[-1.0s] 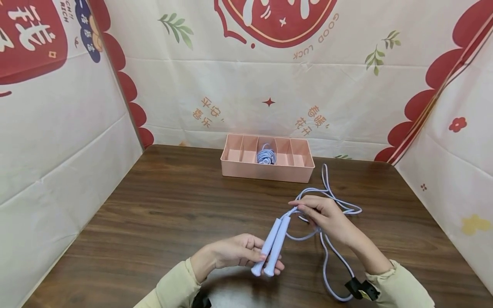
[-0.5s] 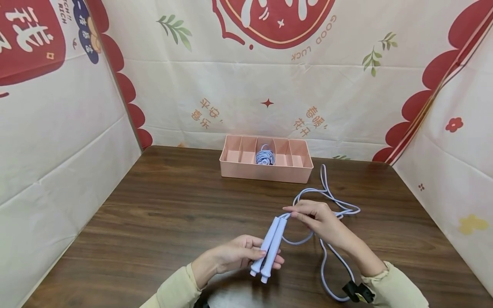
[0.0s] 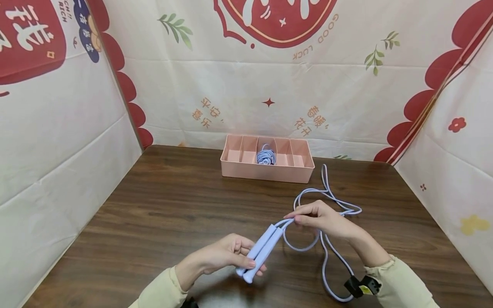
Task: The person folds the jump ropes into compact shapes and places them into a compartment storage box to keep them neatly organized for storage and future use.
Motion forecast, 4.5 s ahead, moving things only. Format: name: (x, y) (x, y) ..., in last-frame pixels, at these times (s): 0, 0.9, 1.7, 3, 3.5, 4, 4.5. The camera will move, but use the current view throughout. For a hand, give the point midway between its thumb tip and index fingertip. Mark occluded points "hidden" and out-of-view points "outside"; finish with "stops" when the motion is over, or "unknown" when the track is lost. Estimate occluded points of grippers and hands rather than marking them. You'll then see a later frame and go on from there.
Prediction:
light blue jump rope: (267, 245) (229, 200) (258, 200) (261, 217) (229, 192) (187, 172) (180, 170)
left hand: (268, 264) (238, 217) (262, 214) (256, 217) (230, 203) (195, 183) (186, 179)
right hand: (298, 220) (315, 197) (278, 230) (258, 212) (264, 212) (287, 216) (309, 217)

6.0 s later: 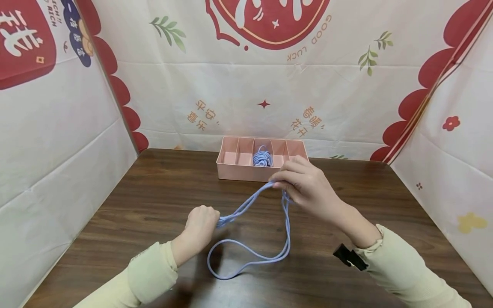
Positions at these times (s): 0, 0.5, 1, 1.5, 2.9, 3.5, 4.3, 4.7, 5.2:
light blue jump rope: (225, 220) (242, 235) (267, 247) (250, 205) (221, 190) (233, 204) (252, 225) (256, 227) (249, 201)
left hand: (215, 222) (228, 231) (257, 233) (246, 206) (220, 202) (228, 212) (246, 219) (254, 222) (248, 205)
right hand: (279, 184) (278, 154) (268, 161) (264, 187) (256, 226) (257, 218) (264, 201) stops

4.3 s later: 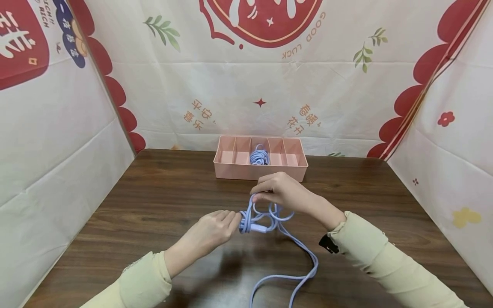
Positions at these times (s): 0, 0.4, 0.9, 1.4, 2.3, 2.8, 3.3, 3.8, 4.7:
light blue jump rope: (248, 223) (252, 225) (245, 199) (208, 166) (177, 167) (191, 193) (222, 227) (247, 263) (274, 268)
left hand: (242, 217) (250, 221) (244, 204) (213, 174) (183, 174) (189, 205) (215, 232) (235, 262) (268, 257)
right hand: (260, 200) (263, 201) (262, 201) (255, 202) (271, 216) (282, 216) (281, 194) (276, 178) (271, 193)

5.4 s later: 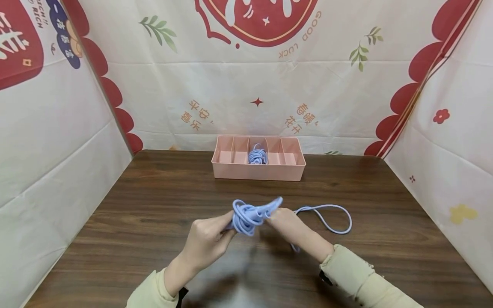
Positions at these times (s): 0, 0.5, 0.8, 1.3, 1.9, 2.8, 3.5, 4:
light blue jump rope: (248, 217) (228, 204) (215, 195) (214, 198) (246, 243) (253, 249) (220, 211) (196, 195)
left hand: (245, 220) (229, 211) (219, 205) (214, 211) (240, 249) (254, 254) (221, 217) (200, 205)
right hand: (271, 219) (275, 222) (267, 220) (258, 231) (256, 227) (254, 230) (258, 240) (265, 244)

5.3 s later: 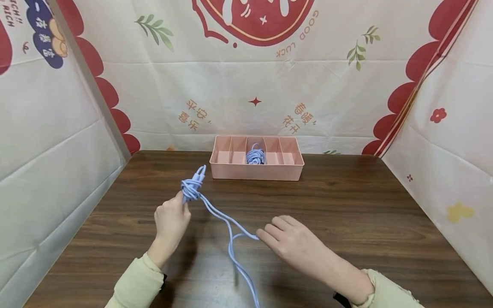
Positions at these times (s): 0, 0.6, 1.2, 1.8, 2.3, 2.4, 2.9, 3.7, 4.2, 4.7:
light blue jump rope: (192, 188) (226, 213) (259, 248) (268, 259) (248, 222) (244, 215) (233, 203) (228, 203) (217, 200) (187, 189)
left hand: (191, 203) (220, 225) (249, 252) (259, 264) (247, 234) (247, 229) (238, 219) (234, 219) (226, 214) (202, 202)
right hand: (270, 233) (248, 208) (248, 178) (262, 190) (258, 227) (257, 232) (260, 228) (260, 222) (270, 215) (287, 210)

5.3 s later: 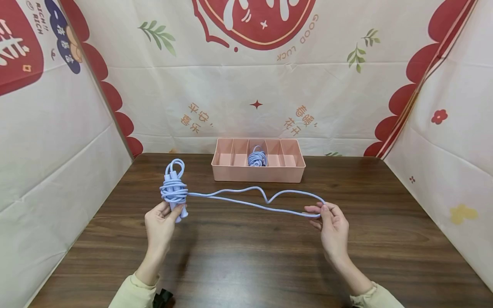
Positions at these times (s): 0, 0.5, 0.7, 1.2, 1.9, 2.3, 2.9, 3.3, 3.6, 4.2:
light blue jump rope: (174, 190) (187, 189) (195, 187) (206, 191) (256, 220) (281, 258) (275, 253) (239, 211) (226, 201) (206, 192)
left hand: (189, 201) (194, 204) (197, 206) (206, 206) (247, 229) (269, 259) (271, 260) (249, 225) (235, 216) (219, 204)
right hand: (328, 206) (325, 213) (322, 206) (305, 188) (257, 135) (259, 135) (280, 172) (286, 191) (291, 193) (281, 205)

